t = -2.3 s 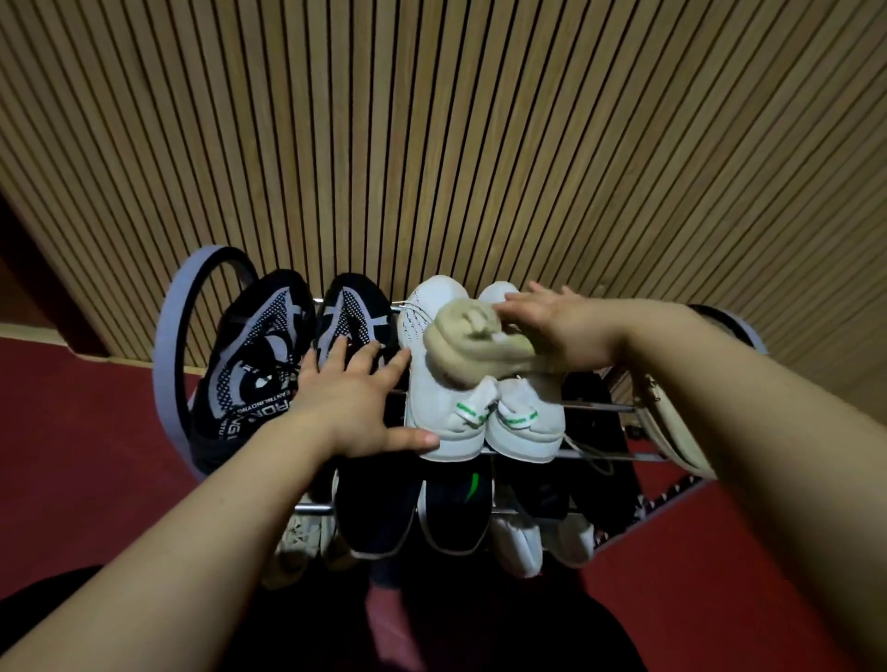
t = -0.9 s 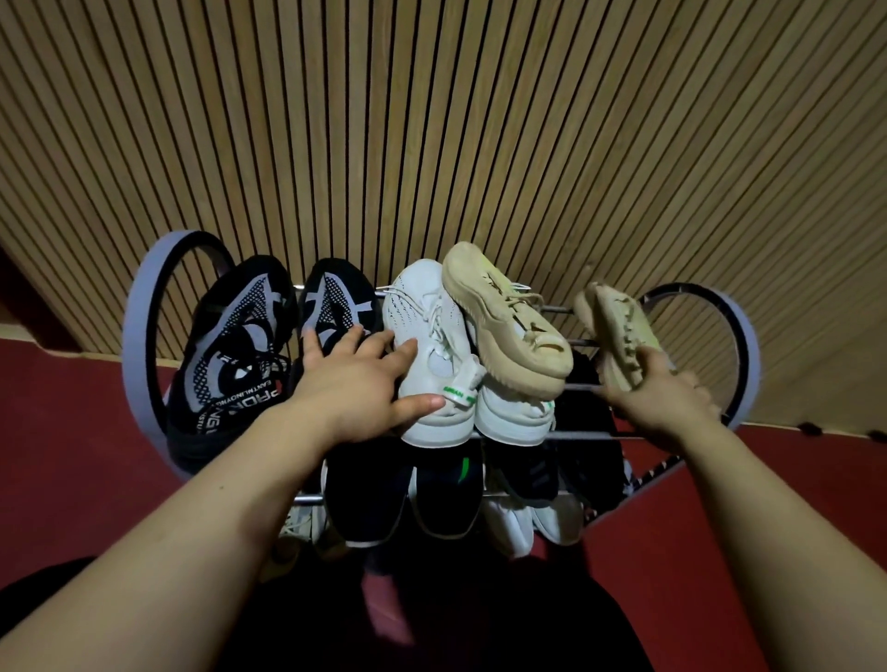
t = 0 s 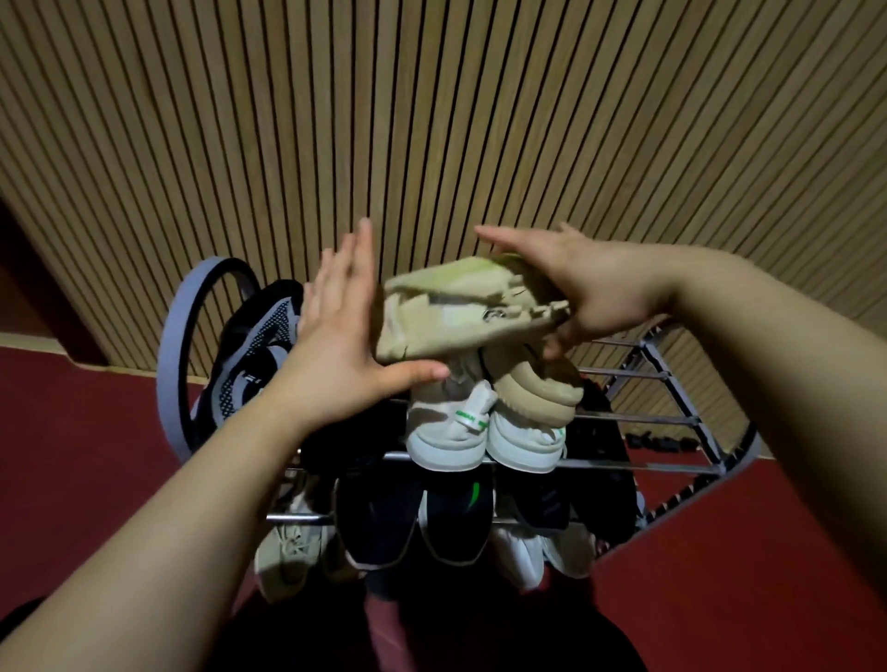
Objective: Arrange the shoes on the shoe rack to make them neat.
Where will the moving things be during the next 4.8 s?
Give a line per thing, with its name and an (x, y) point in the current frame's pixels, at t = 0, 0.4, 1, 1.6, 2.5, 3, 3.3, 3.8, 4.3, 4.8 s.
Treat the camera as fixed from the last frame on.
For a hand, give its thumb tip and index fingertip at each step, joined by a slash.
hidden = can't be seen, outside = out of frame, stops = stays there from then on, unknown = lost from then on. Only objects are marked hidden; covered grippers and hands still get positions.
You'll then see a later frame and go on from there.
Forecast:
beige knit sneaker with lime accent: (534, 381) (534, 381) (636, 338) (706, 404) (707, 398) (691, 387) (684, 379) (672, 369) (660, 360) (647, 367)
beige knit sneaker with lime accent: (468, 308) (394, 317) (455, 336) (651, 338) (621, 381) (605, 381) (602, 383) (615, 390) (603, 384) (605, 401)
left hand: (450, 375)/(359, 211) (398, 353)/(338, 283) (458, 383)/(422, 311) (682, 383)/(600, 320) (625, 490)/(661, 394) (612, 479)/(642, 387) (618, 483)/(642, 390) (634, 489)/(620, 371) (623, 491)/(601, 377) (603, 486)/(624, 395)
right hand: (542, 353)/(473, 220) (489, 300)/(528, 220) (619, 393)/(654, 354) (653, 470)/(684, 435) (668, 471)/(687, 420) (649, 467)/(667, 419) (650, 463)/(655, 409) (663, 480)/(649, 357) (655, 460)/(640, 370) (641, 472)/(663, 377)

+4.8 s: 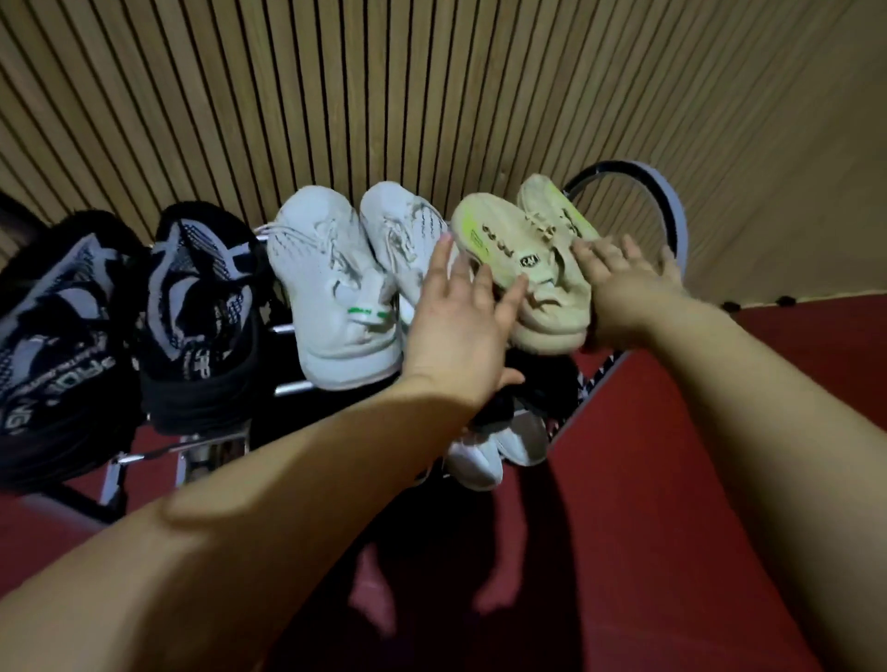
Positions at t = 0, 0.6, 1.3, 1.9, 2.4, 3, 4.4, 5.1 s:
beige knit sneaker with lime accent: (561, 224) (593, 282) stops
black sneaker with green stripes and white sole: (300, 458) (300, 458) (291, 452) (250, 458) (252, 440) (251, 452) (270, 424) (313, 537)
black sneaker with green stripes and white sole: (392, 440) (392, 440) (377, 424) (368, 417) (395, 469) (458, 497) (430, 435) (382, 485)
left hand: (538, 361)/(541, 256) (329, 522)/(295, 421) (347, 509)/(311, 418) (280, 533)/(266, 434) (325, 506)/(299, 403) (409, 522)/(421, 409) (308, 459)/(257, 422) (282, 605)/(302, 463)
right hand: (575, 341)/(579, 235) (400, 447)/(449, 392) (360, 464)/(382, 414) (337, 464)/(402, 405) (436, 508)/(458, 420) (533, 537)/(507, 457) (452, 409)/(484, 361) (404, 537)/(346, 427)

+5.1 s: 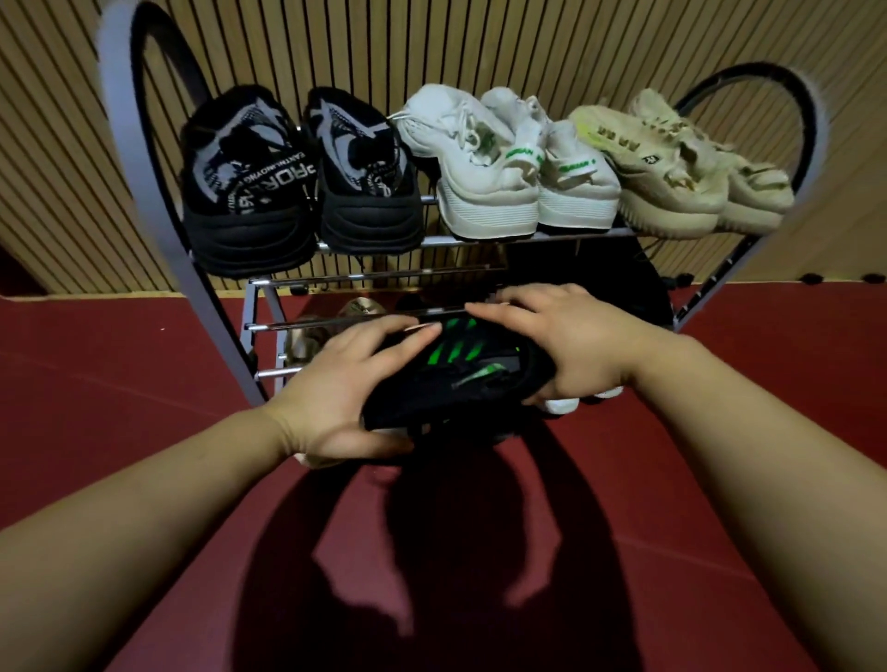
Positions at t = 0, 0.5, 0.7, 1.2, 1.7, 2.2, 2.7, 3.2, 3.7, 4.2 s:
black sneaker with green stripes and white sole: (457, 369) (699, 308) (670, 290) (654, 310) (593, 304) (425, 303) (425, 291) stops
black sneaker with green stripes and white sole: (541, 266) (541, 266) (596, 300) (583, 296) (448, 301) (327, 312) (314, 301) (328, 318) stops
black shoe with grey heel and red tab: (589, 266) (589, 266) (589, 266) (589, 266) (589, 266) (589, 266) (589, 266) (564, 288) (550, 307) (555, 309)
left hand: (415, 440)/(434, 320) (509, 354)/(464, 286) (575, 363)/(521, 272) (586, 341)/(540, 280) (479, 341)/(425, 294) (373, 352)/(336, 313) (405, 347)/(358, 264) (471, 332)/(449, 286) stops
right hand: (519, 403)/(469, 298) (713, 374)/(763, 305) (655, 308)/(713, 297) (617, 384)/(650, 311) (567, 350)/(613, 286) (419, 342)/(457, 295) (478, 304)/(517, 285) (547, 318)/(597, 286) (532, 358)/(580, 287) (533, 336)/(585, 279)

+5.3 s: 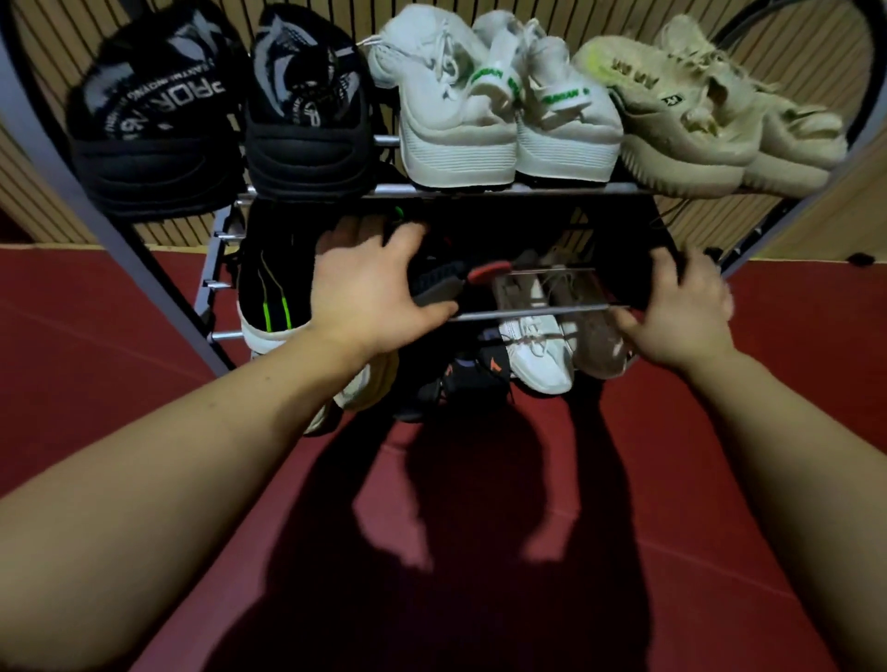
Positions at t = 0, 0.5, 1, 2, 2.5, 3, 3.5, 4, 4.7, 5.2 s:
black shoe with grey heel and red tab: (441, 260) (451, 243) (421, 226) (426, 248) (426, 248) (426, 248) (426, 248) (400, 262) (465, 282) (499, 284)
black shoe with grey heel and red tab: (635, 252) (634, 255) (630, 258) (623, 275) (691, 423) (611, 361) (456, 324) (269, 323) (325, 270) (362, 293)
left hand: (455, 299)/(416, 222) (450, 294)/(441, 233) (455, 287)/(448, 214) (499, 337)/(515, 291) (570, 413)/(676, 323) (554, 417)/(577, 288) (362, 397)/(360, 278) (196, 433)/(130, 308) (395, 301)/(316, 219) (375, 361)/(399, 272)
right hand: (615, 307)/(657, 241) (615, 311)/(650, 285) (600, 295)/(650, 277) (620, 345)/(687, 284) (772, 541)/(768, 391) (689, 388)/(744, 279) (601, 315)/(567, 266) (374, 280)/(418, 219) (457, 338)/(465, 278) (488, 341)/(494, 286)

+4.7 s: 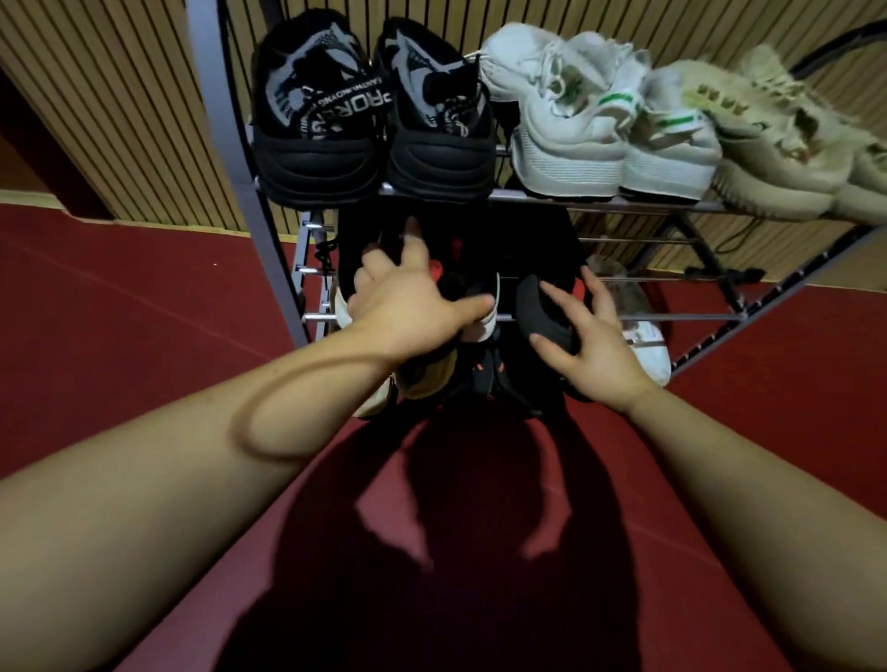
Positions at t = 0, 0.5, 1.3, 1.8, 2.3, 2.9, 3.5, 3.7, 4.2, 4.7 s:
black shoe with grey heel and red tab: (547, 284) (576, 288) (659, 282) (679, 280) stops
black shoe with grey heel and red tab: (413, 263) (452, 287) (581, 275) (606, 269) (601, 260) stops
cream sneaker with grey and pink trim: (374, 399) (374, 399) (374, 399) (374, 399) (374, 399) (374, 399) (374, 399) (374, 399) (374, 399) (344, 370)
cream sneaker with grey and pink trim: (427, 374) (427, 374) (427, 374) (427, 374) (427, 374) (420, 365) (437, 371) (459, 406) (458, 547) (442, 536)
left hand: (491, 296)/(418, 216) (476, 349)/(496, 270) (630, 333)/(613, 257) (631, 324)/(642, 245) (418, 448)/(476, 386) (387, 433)/(371, 360) (376, 433)/(357, 363) (401, 447)/(404, 355) (387, 551)/(445, 463) (367, 529)/(418, 472)
right hand: (531, 335)/(541, 281) (557, 341)/(566, 289) (635, 330)/(651, 281) (654, 307)/(671, 272) (631, 377)/(691, 350) (417, 392)/(451, 333) (429, 407)/(467, 351) (466, 469)/(494, 380) (480, 578)/(492, 504) (321, 392)/(386, 352)

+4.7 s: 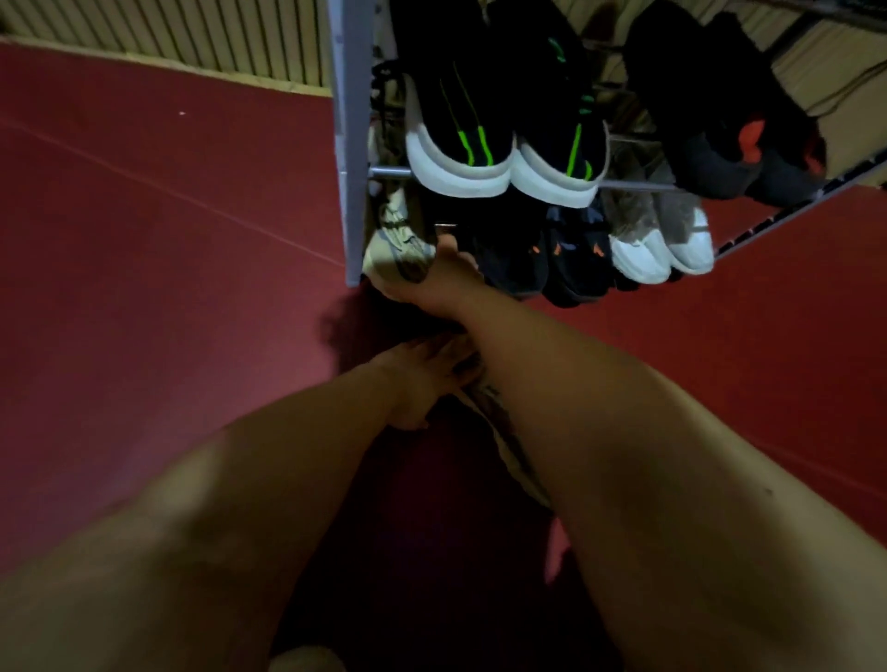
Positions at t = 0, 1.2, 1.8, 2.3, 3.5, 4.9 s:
cream sneaker with grey and pink trim: (398, 249) (522, 276) (626, 407) (568, 422) (608, 313) (464, 233)
cream sneaker with grey and pink trim: (502, 430) (502, 430) (517, 405) (470, 370) (469, 255) (391, 205)
left hand: (433, 420)/(480, 363) (401, 416)/(464, 356) (470, 417)/(472, 347) (470, 435)/(450, 341) (488, 311)/(447, 250) (419, 257)/(417, 209)
right hand: (377, 274)/(438, 231) (530, 327)/(574, 240) (595, 415)/(663, 373) (582, 438)/(545, 410) (565, 386)/(612, 341) (436, 245)/(450, 205)

